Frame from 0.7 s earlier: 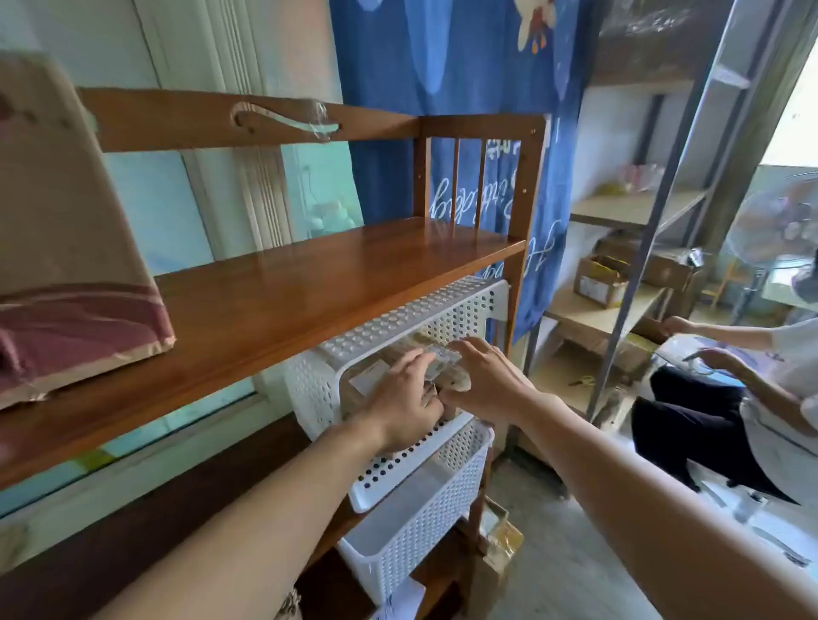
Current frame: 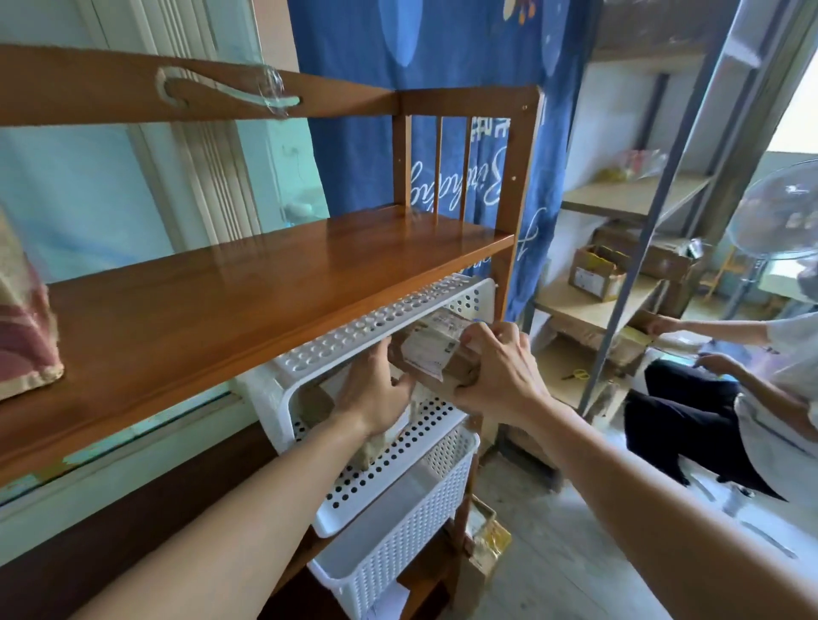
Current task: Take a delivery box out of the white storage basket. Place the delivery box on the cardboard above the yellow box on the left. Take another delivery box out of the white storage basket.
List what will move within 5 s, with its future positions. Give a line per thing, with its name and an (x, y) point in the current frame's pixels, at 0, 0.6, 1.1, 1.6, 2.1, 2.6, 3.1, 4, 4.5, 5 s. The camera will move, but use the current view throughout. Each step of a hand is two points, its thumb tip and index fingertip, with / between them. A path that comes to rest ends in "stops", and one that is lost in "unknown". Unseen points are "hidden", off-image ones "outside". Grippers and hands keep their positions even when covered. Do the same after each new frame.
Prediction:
long cardboard delivery box with white label and red-printed tape: (435, 352) outside hidden hidden hidden hidden hidden hidden hidden hidden
left hand: (413, 372)/(395, 338) outside unknown
right hand: (455, 390)/(465, 344) outside unknown

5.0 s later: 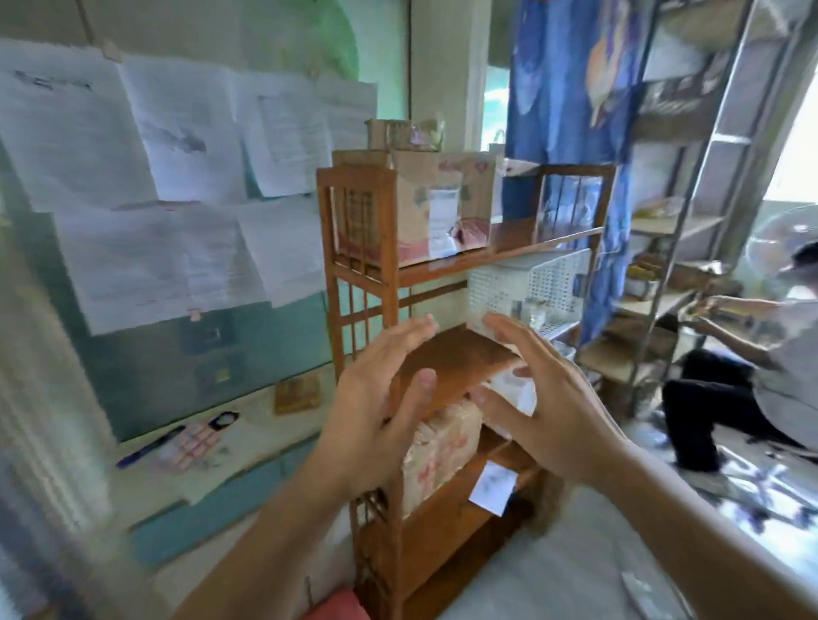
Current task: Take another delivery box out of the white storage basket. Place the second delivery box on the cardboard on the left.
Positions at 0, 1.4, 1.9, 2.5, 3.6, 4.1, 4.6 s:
worn taped cardboard delivery box with large white label: (533, 313) (521, 308) (577, 302) (423, 355) outside outside hidden
left hand: (431, 365)/(435, 328) (526, 291)/(527, 284) (558, 308)/(540, 290) (434, 397)/(398, 385) outside unknown
right hand: (472, 387)/(482, 314) (526, 313)/(531, 297) (584, 325)/(591, 292) (471, 334)/(466, 323) outside outside unknown

